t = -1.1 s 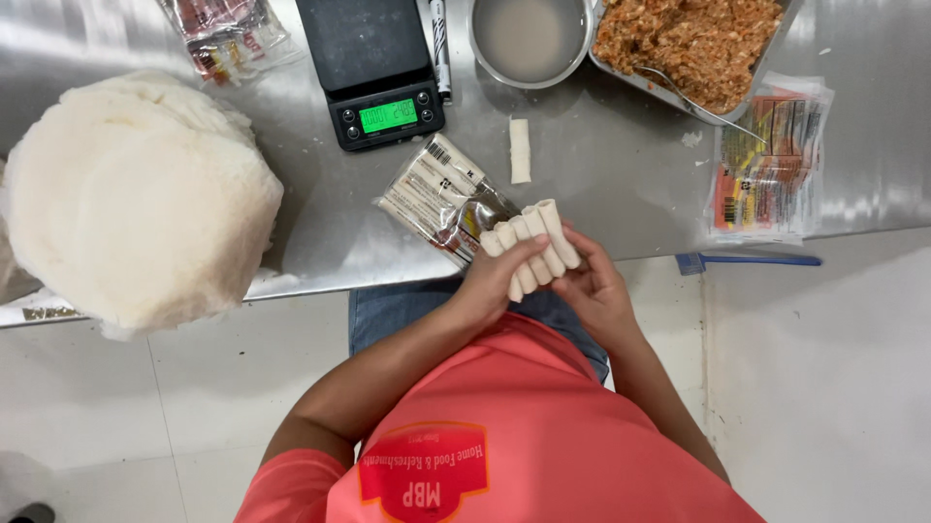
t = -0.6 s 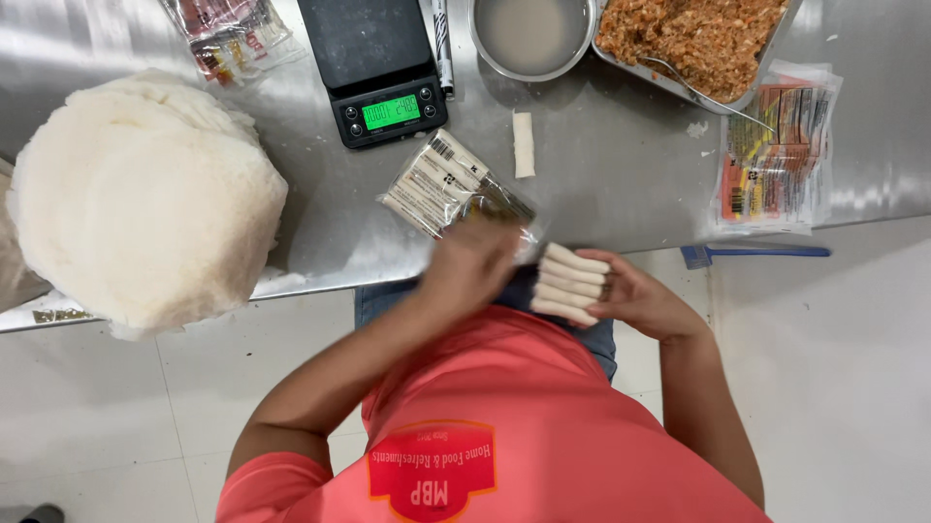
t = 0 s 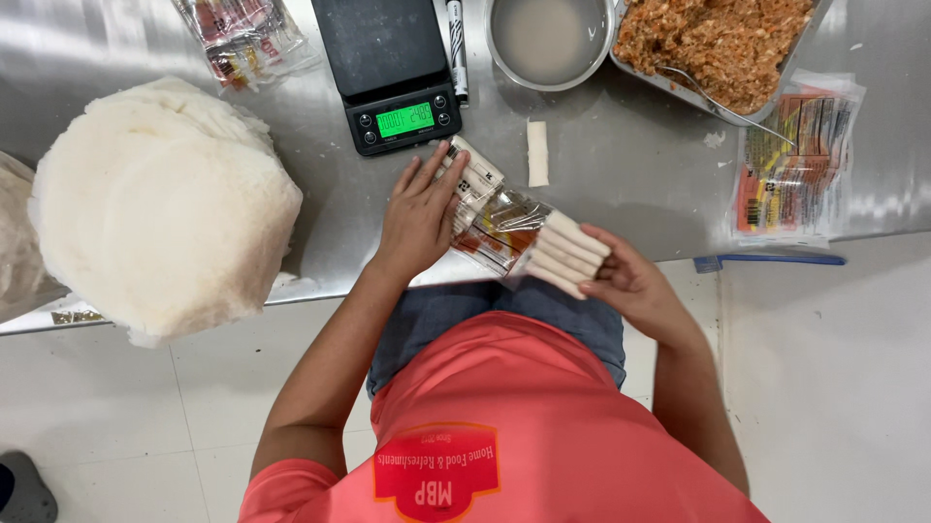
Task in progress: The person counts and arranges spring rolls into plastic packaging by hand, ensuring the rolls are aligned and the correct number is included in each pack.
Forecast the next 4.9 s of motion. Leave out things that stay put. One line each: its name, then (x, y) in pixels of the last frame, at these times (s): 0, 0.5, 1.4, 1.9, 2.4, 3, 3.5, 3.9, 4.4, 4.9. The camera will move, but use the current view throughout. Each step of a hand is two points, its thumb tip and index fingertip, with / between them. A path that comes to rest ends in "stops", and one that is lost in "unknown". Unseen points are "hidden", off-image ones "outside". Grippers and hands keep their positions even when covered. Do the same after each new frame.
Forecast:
clear printed plastic pack of spring rolls: (477, 209) (489, 213) (474, 205) (489, 174) (491, 183) (484, 188) (482, 182) stops
bunch of spring rolls: (567, 254) (513, 252) (505, 229) (515, 202) (516, 209) (506, 214) stops
single spring roll: (537, 153) (537, 153) (537, 153) (569, 232) (522, 273) hidden hidden hidden hidden hidden
left hand: (454, 195)/(462, 152) (467, 203)/(465, 156) (499, 260)/(525, 236) (510, 263)/(507, 226) (506, 268)/(501, 266) (496, 268)/(489, 270) (497, 270)/(484, 244) (492, 256)/(455, 214) (501, 269)/(489, 247) (496, 258)/(512, 221)
right hand: (582, 292)/(587, 223) (529, 281)/(549, 222) (557, 182)/(568, 172) (564, 251)/(579, 232) (532, 295)/(529, 267) (492, 253)/(518, 214) (497, 247)/(486, 214) (506, 244)/(492, 214) (485, 251)/(504, 188) (517, 242)/(521, 188)

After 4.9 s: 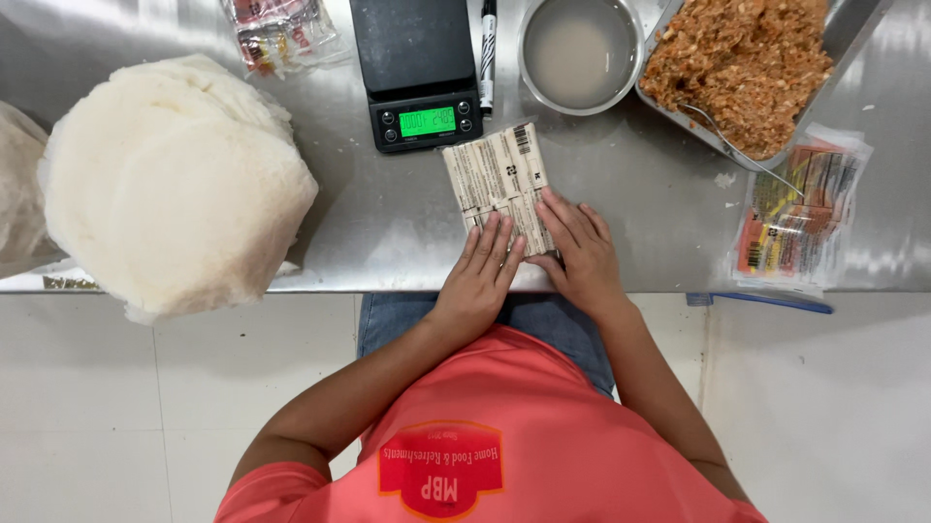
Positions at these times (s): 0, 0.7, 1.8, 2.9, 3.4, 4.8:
clear printed plastic pack of spring rolls: (500, 189) (507, 233) outside outside outside outside
bunch of spring rolls: (518, 224) (535, 255) hidden hidden hidden hidden
left hand: (504, 270)/(524, 236) (516, 328)/(522, 290) (441, 192)/(440, 172) (427, 191)/(435, 177) (429, 201)/(437, 184) (269, 249)/(235, 210)
right hand: (526, 257)/(537, 204) (563, 310)/(569, 277) outside outside outside (450, 176)/(455, 123)

